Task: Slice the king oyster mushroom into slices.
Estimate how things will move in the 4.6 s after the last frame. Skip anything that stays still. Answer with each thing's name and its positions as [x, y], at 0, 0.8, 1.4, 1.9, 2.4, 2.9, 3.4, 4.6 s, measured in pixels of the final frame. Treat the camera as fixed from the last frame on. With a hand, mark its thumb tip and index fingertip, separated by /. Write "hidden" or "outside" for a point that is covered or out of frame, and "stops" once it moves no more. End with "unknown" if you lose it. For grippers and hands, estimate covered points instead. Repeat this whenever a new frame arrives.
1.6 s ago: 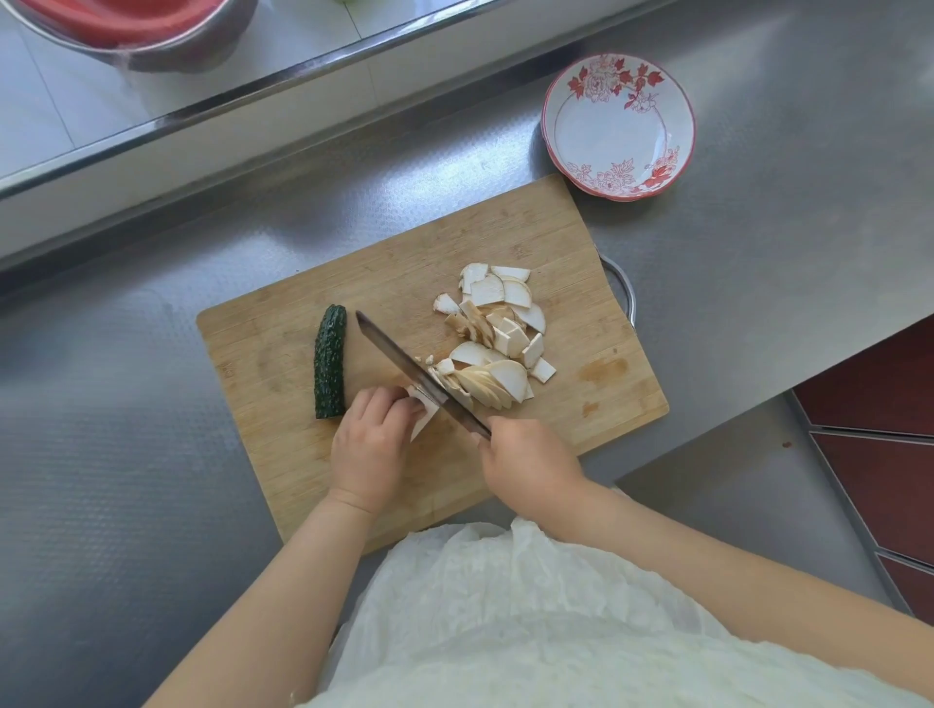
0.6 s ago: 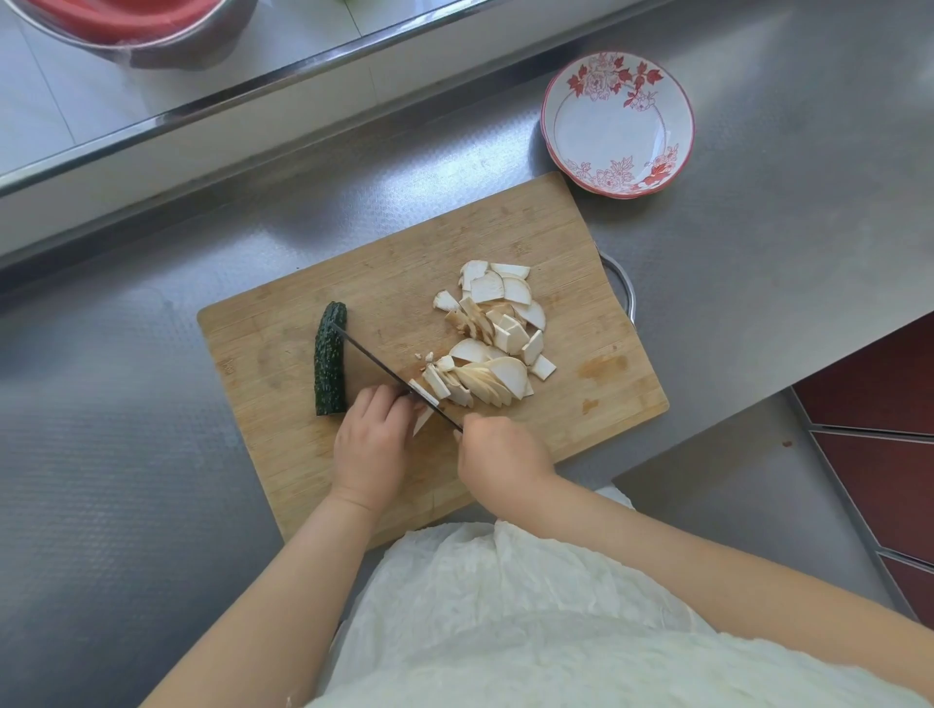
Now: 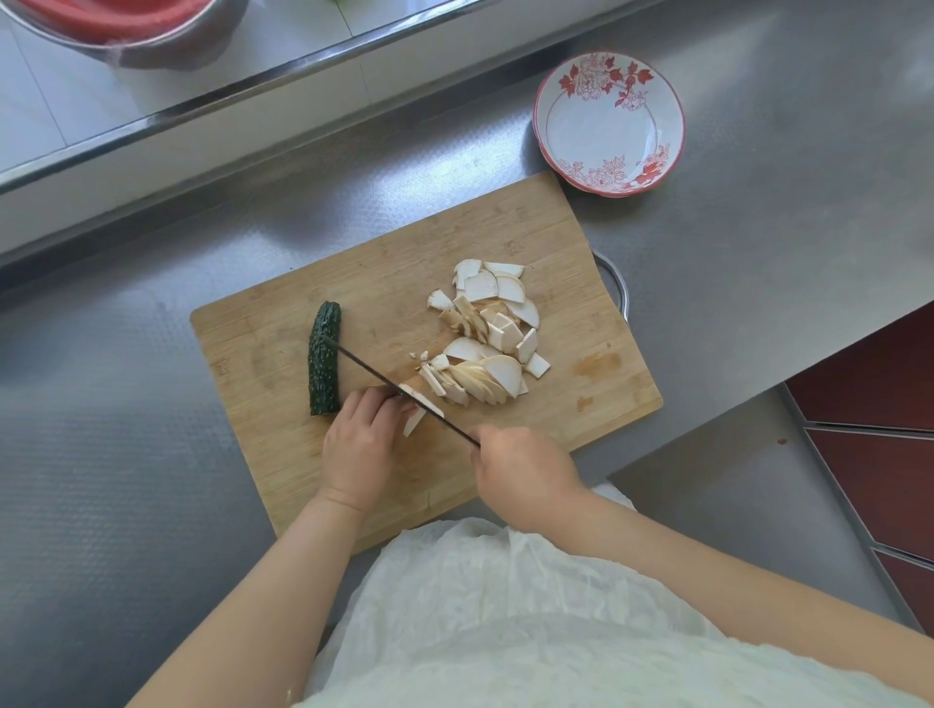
cleaver with wooden handle: [409, 396] [393, 390] [411, 382] [402, 400] [395, 396] [402, 373] [433, 382] [429, 417]
king oyster mushroom chunk: [412, 415] [410, 415] [409, 414] [409, 418] [408, 419] [411, 419] [425, 429] [435, 426]
left hand: [397, 410]/[397, 402] [395, 409]/[396, 405] [395, 412]/[395, 407] [400, 403]/[394, 403] [395, 410]/[393, 403] [401, 408]/[392, 404] [443, 435]/[411, 421] [433, 430]/[423, 428]
right hand: [473, 436]/[473, 437] [476, 437]/[473, 436] [472, 427]/[481, 436] [481, 444]/[483, 447] [478, 442]/[476, 440] [459, 420]/[467, 428] [485, 426]/[493, 436] [505, 466]/[502, 467]

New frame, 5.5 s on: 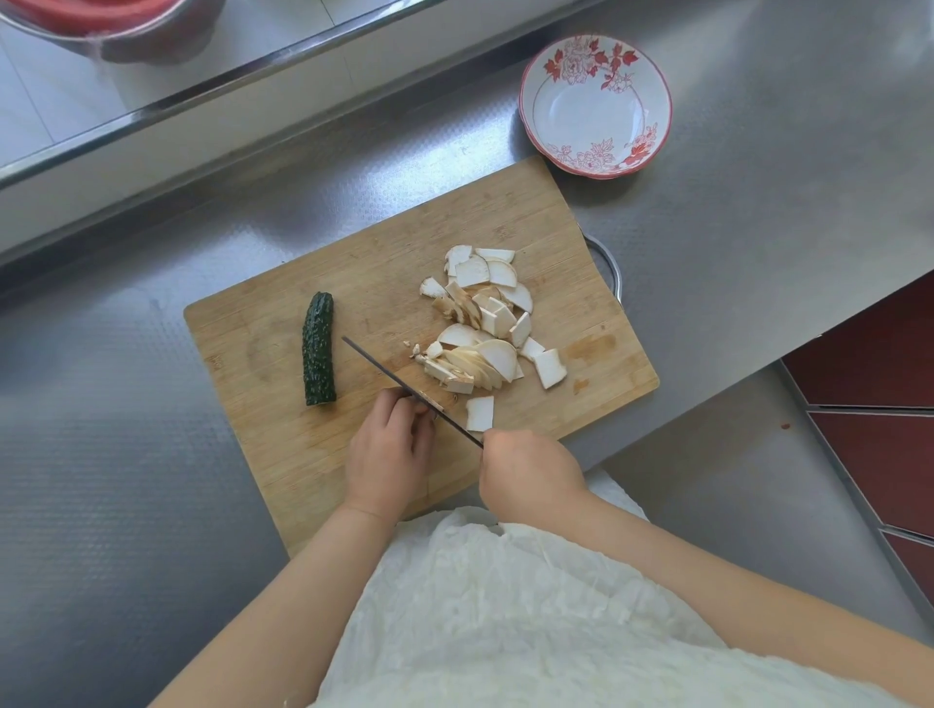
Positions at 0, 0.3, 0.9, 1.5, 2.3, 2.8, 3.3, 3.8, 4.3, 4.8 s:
cleaver with wooden handle: [413, 393] [411, 387] [420, 377] [414, 379] [405, 397] [421, 372] [410, 404] [406, 399] [418, 381] [411, 406]
left hand: [426, 414]/[419, 414] [426, 414]/[421, 413] [424, 438]/[403, 422] [420, 414]/[416, 417] stops
right hand: [498, 450]/[492, 453] [491, 444]/[487, 449] [472, 425]/[486, 441] [471, 426]/[482, 436] [491, 447]/[487, 448] [469, 422]/[481, 434] [487, 455]/[488, 456] [490, 454]/[486, 459] [470, 431]/[484, 443] [489, 462]/[488, 463]

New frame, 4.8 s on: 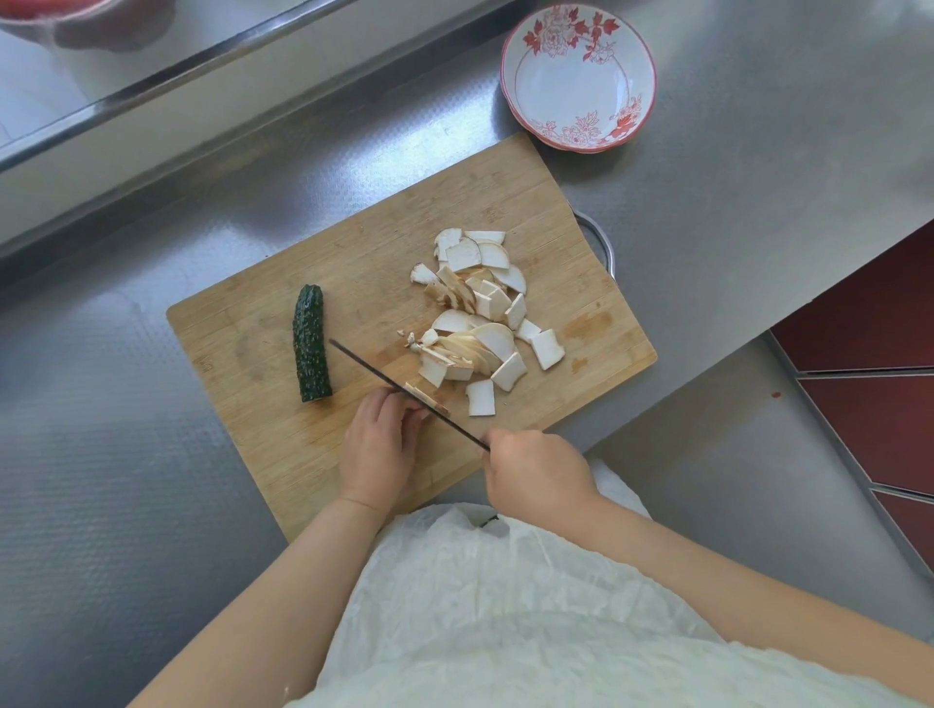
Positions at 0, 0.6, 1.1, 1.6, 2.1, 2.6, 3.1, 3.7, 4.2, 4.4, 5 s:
cleaver with wooden handle: [410, 396] [405, 390] [419, 368] [406, 400] [397, 393] [422, 372] [406, 401] [399, 398] [412, 388] [405, 408] [401, 399]
right hand: [493, 446]/[491, 448] [489, 445]/[486, 449] [468, 420]/[482, 434] [488, 455]/[484, 453] [486, 453]/[480, 452] [471, 426]/[479, 438] [488, 460]/[480, 456] [486, 459]/[480, 457] [479, 443]/[480, 446] [486, 464]/[479, 461] [482, 460]/[477, 462]

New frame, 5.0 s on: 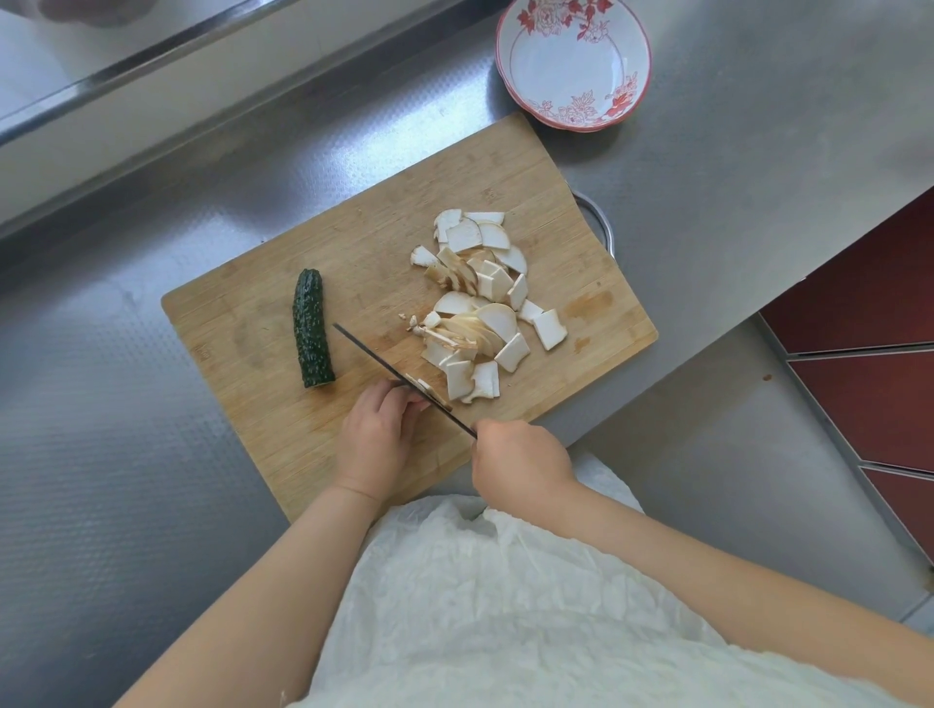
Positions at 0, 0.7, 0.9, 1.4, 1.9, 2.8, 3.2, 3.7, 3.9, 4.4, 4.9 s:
cleaver with wooden handle: [406, 381] [410, 372] [407, 377] [402, 374] [416, 362] [412, 381] [413, 380] [450, 327] [463, 329] [481, 324] [481, 422]
king oyster mushroom chunk: [417, 391] [416, 388] [414, 391] [412, 392] [413, 391] [414, 392] [417, 394] [414, 377] [414, 380] [421, 362] [427, 367]
left hand: [418, 397]/[409, 397] [420, 398]/[413, 396] [420, 393]/[412, 395] [416, 395]/[409, 396] [417, 397]/[413, 400] [411, 402]/[412, 401] [410, 402]/[410, 400] [419, 412]/[409, 405] [422, 399]/[404, 380] [422, 377]/[416, 363] [332, 416]/[334, 406]
right hand: [490, 439]/[484, 442] [474, 424]/[482, 435] [479, 431]/[483, 437] [474, 428]/[480, 433] [463, 417]/[477, 430] [471, 429]/[486, 445] [467, 428]/[481, 442] [484, 391]/[490, 411] [495, 393]/[501, 408] [532, 375]/[543, 391] [547, 421]/[575, 427]

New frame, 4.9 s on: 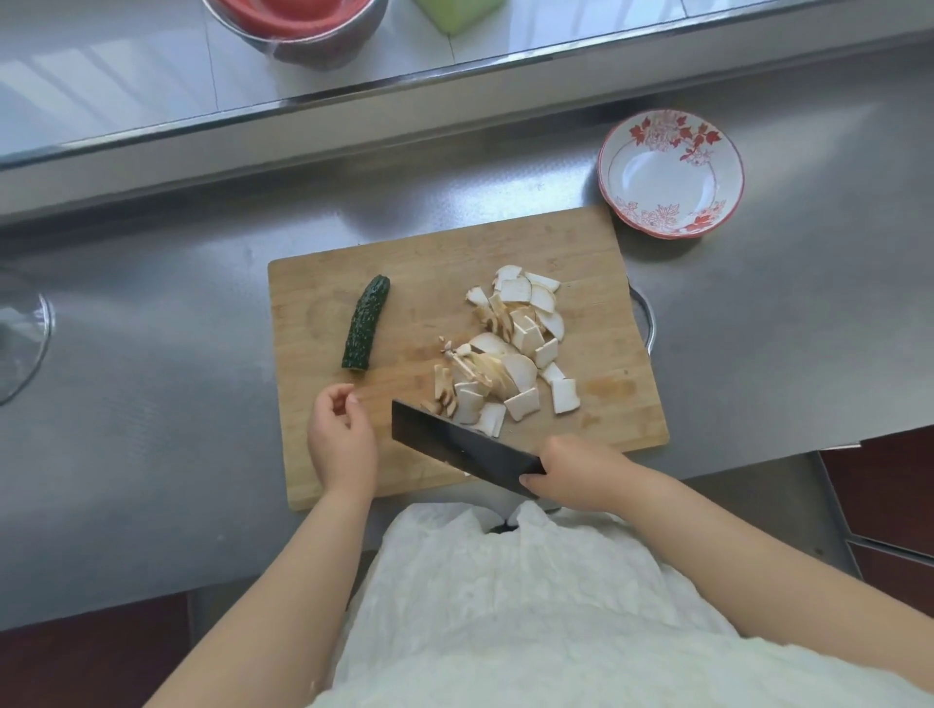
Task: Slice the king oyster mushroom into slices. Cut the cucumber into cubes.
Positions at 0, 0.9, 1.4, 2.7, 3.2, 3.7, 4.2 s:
cleaver with wooden handle: [467, 450] [508, 340] [548, 323] [502, 395] [472, 410] [499, 348] [451, 370]
dark green cucumber: [363, 323] [363, 323] [363, 323] [363, 323] [366, 315] [388, 353] [424, 391]
pile of mushroom slices: [508, 346] [519, 316] [498, 344] [528, 320] [510, 331] [527, 312] [514, 327]
left hand: [351, 396]/[355, 388] [435, 358]/[441, 345] [486, 349]/[495, 316] [503, 297]/[511, 292] [378, 328]/[343, 311] [384, 367]/[377, 336] [395, 385]/[387, 352]
right hand: [525, 473]/[548, 487] [544, 392]/[555, 409] [562, 381]/[581, 405] [568, 438]/[570, 411] [513, 437]/[521, 449] [527, 387]/[529, 398] [488, 413]/[491, 426]

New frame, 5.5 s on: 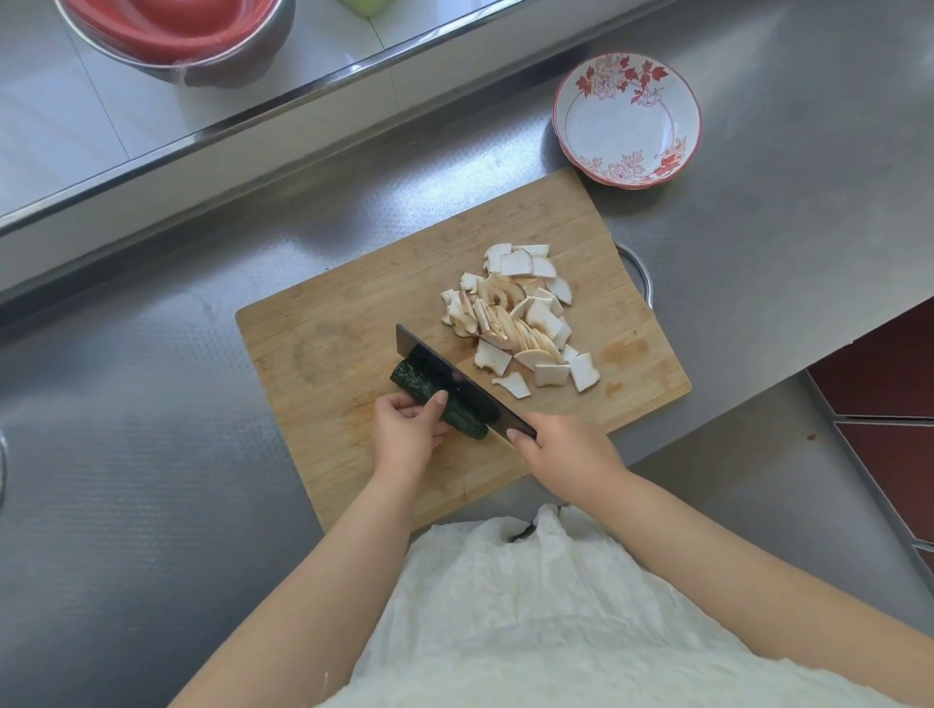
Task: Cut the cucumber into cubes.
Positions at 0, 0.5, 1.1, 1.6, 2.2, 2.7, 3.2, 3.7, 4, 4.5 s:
cleaver with wooden handle: [464, 387] [463, 385] [466, 380] [465, 381] [458, 386] [460, 385] [460, 381] [455, 372] [429, 352] [443, 367]
right hand: [511, 423]/[518, 438] [509, 424]/[515, 440] [511, 417]/[516, 434] [517, 429]/[524, 441] [518, 432]/[525, 451] [516, 430]/[523, 448] [516, 428]/[521, 443] [510, 423]/[520, 438] [489, 403]/[494, 411] [499, 418]/[507, 429]

